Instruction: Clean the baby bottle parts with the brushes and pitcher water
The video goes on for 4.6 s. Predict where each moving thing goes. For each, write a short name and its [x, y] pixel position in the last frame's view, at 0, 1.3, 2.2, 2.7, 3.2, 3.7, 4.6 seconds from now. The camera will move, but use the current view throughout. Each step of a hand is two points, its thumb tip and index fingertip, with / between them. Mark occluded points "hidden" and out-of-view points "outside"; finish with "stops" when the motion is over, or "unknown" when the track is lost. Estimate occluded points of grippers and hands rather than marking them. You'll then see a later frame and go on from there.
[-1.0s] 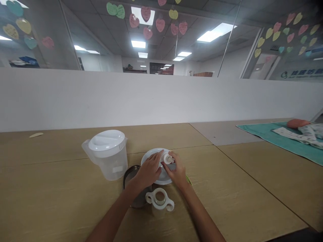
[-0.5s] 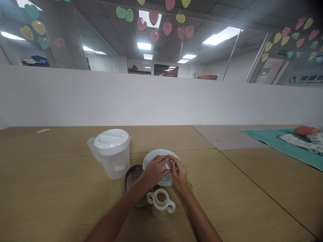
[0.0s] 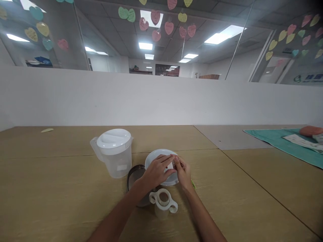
translucent pitcher with white lid: [116, 154] [116, 154] [116, 154] [122, 152] [124, 150] [124, 147] [120, 159]
baby bottle with white handles: [163, 202] [163, 202] [163, 202] [163, 202] [163, 202] [163, 202] [163, 193]
white screw collar ring: [170, 165] hidden [161, 174] stops
left hand: [175, 172]/[177, 158] [165, 175]/[163, 173] unknown
right hand: [175, 158]/[170, 157] [172, 167]/[173, 173] [195, 158]/[191, 162] [193, 161]/[190, 166] [193, 161]/[191, 166] [196, 159]/[191, 163] [162, 197]/[162, 184]

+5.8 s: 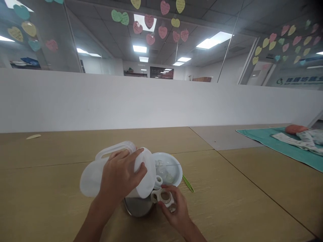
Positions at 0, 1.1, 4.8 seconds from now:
translucent pitcher with white lid: [119, 173] [122, 176] [103, 162]
yellow sponge brush with green handle: [186, 182] [186, 182] [186, 151]
left hand: [142, 162]/[143, 151] [149, 167]/[151, 154] [160, 178]/[159, 178]
right hand: [162, 203]/[165, 191] [161, 203]/[158, 191] [191, 164]/[189, 168]

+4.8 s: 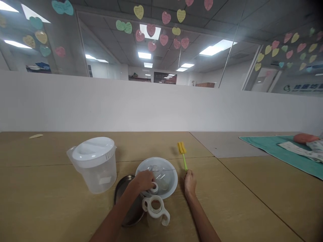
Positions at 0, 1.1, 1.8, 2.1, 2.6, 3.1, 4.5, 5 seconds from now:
left hand: [154, 185]/[153, 185] [164, 187]/[165, 180] [152, 170]/[157, 165] [149, 178]/[158, 167] [156, 173]/[160, 167] [156, 173]/[158, 171] [161, 172]/[161, 174] [158, 160]/[158, 158]

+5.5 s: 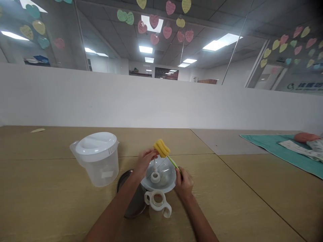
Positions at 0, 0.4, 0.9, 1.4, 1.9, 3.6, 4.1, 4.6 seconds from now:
yellow sponge brush with green handle: [168, 157] [182, 149] [170, 157] [187, 149] [168, 157] [175, 155] stops
thin straw with white weighted end: [154, 163] [153, 157] [153, 163] [155, 159] [154, 158] hidden hidden [119, 192]
right hand: [177, 171]/[176, 170] [185, 166]/[185, 164] [177, 171]/[175, 166] [189, 165]/[190, 162] [176, 170]/[176, 168] [181, 168]/[182, 167] stops

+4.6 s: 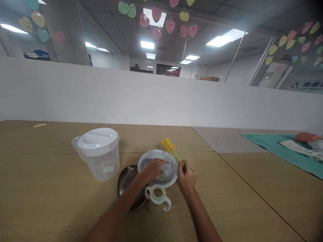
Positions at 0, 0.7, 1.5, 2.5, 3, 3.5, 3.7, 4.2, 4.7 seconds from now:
yellow sponge brush with green handle: [174, 152] [168, 160] [174, 156] [172, 156] [170, 158] [164, 160] [171, 157] [175, 154] [174, 154]
clear plastic bottle cap: hidden [157, 150] [131, 172] [133, 180] [133, 180] [133, 180] [133, 180] hidden hidden
translucent silicone nipple: [165, 175] [165, 175] [165, 175] [164, 175] [153, 154] [147, 156] [139, 176] [133, 184] [134, 197]
left hand: [162, 171]/[169, 163] [156, 152]/[160, 145] [129, 175]/[137, 166] [162, 176]/[164, 174] [155, 157]/[155, 153] [144, 152]/[144, 154] [139, 169]/[139, 170] [133, 181]/[131, 180] [154, 172]/[153, 173]
right hand: [180, 164]/[180, 164] [176, 170]/[175, 169] [180, 167]/[180, 168] [179, 167]/[179, 168] [178, 168]/[178, 170] [174, 170]/[174, 171] [178, 168]/[178, 169] [181, 166]/[180, 168] [180, 165]/[179, 167]

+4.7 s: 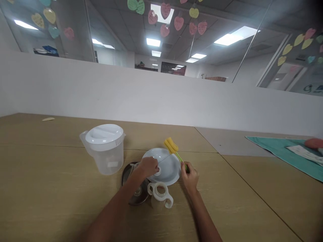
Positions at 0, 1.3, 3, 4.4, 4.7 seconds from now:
white screw collar ring: [157, 171] [136, 175] [136, 186] stops
left hand: [157, 169]/[156, 170] [140, 175]/[135, 175] [137, 191]/[142, 187] [143, 188]/[141, 177] [153, 173]/[147, 175]

